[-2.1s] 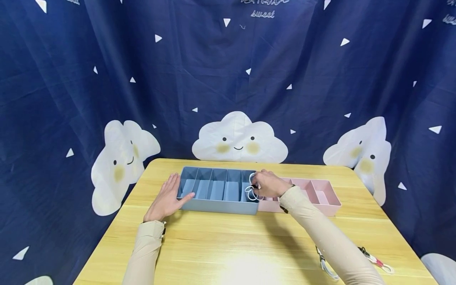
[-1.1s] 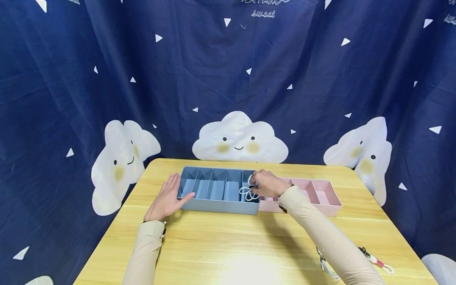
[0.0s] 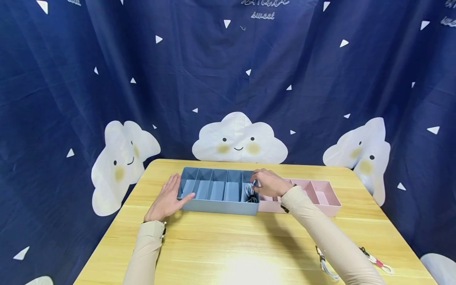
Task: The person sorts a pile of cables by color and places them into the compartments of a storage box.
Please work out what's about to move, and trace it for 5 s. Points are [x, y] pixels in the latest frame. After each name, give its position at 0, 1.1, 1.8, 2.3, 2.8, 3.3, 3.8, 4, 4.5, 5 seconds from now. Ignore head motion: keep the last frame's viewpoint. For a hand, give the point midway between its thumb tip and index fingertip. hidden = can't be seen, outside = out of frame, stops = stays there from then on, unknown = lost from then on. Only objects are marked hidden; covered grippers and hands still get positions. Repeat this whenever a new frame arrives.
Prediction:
right hand: [250, 186] [263, 185] [277, 189] [289, 191] [297, 197] [305, 203] [311, 208] [313, 209] [314, 214] [314, 220]

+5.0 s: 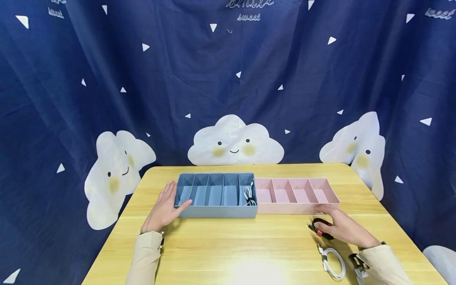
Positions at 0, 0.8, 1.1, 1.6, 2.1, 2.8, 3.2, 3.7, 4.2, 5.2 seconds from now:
right hand: [312, 219] [312, 225] [313, 228] [314, 229] [315, 230] [314, 229] [318, 231] [319, 230] [318, 229] [313, 225]

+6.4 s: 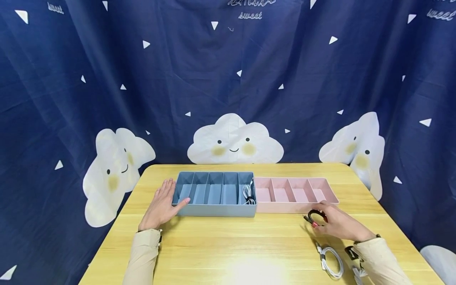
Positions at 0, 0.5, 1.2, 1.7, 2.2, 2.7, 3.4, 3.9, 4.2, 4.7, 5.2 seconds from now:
black coiled cable with red tie: [316, 218] [314, 214] [311, 208] [308, 205] [305, 201] [302, 197] [297, 194] [294, 192] [290, 191] [287, 190] [282, 188]
right hand: [309, 220] [308, 217] [306, 213] [304, 210] [302, 206] [298, 199] [294, 200] [290, 199] [287, 197] [284, 195] [279, 192]

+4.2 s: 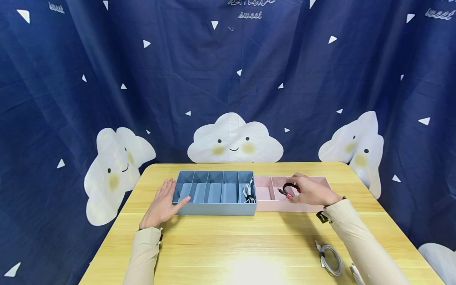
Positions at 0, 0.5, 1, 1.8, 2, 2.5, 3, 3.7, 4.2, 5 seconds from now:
black coiled cable with red tie: [290, 190] [287, 188] [282, 187] [276, 184] [275, 184] [272, 184] [270, 184] [267, 185] stops
right hand: [287, 195] [284, 194] [279, 191] [274, 187] [273, 188] [270, 187] [268, 188] [266, 189] stops

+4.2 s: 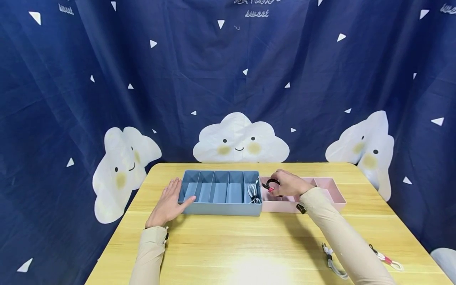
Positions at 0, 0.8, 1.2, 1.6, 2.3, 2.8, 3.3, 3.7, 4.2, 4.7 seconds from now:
black coiled cable with red tie: [272, 186] [271, 186] [271, 186] [271, 186] [270, 185] [269, 195] stops

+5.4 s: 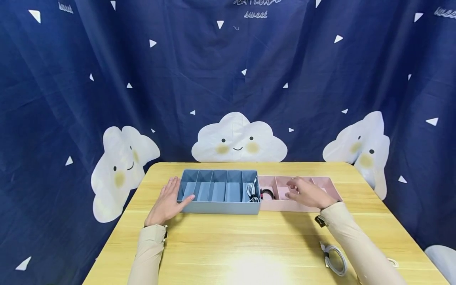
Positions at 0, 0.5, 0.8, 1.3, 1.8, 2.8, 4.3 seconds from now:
right hand: [286, 193] [294, 195] [298, 197] [306, 200] [320, 199] [346, 211] [369, 238]

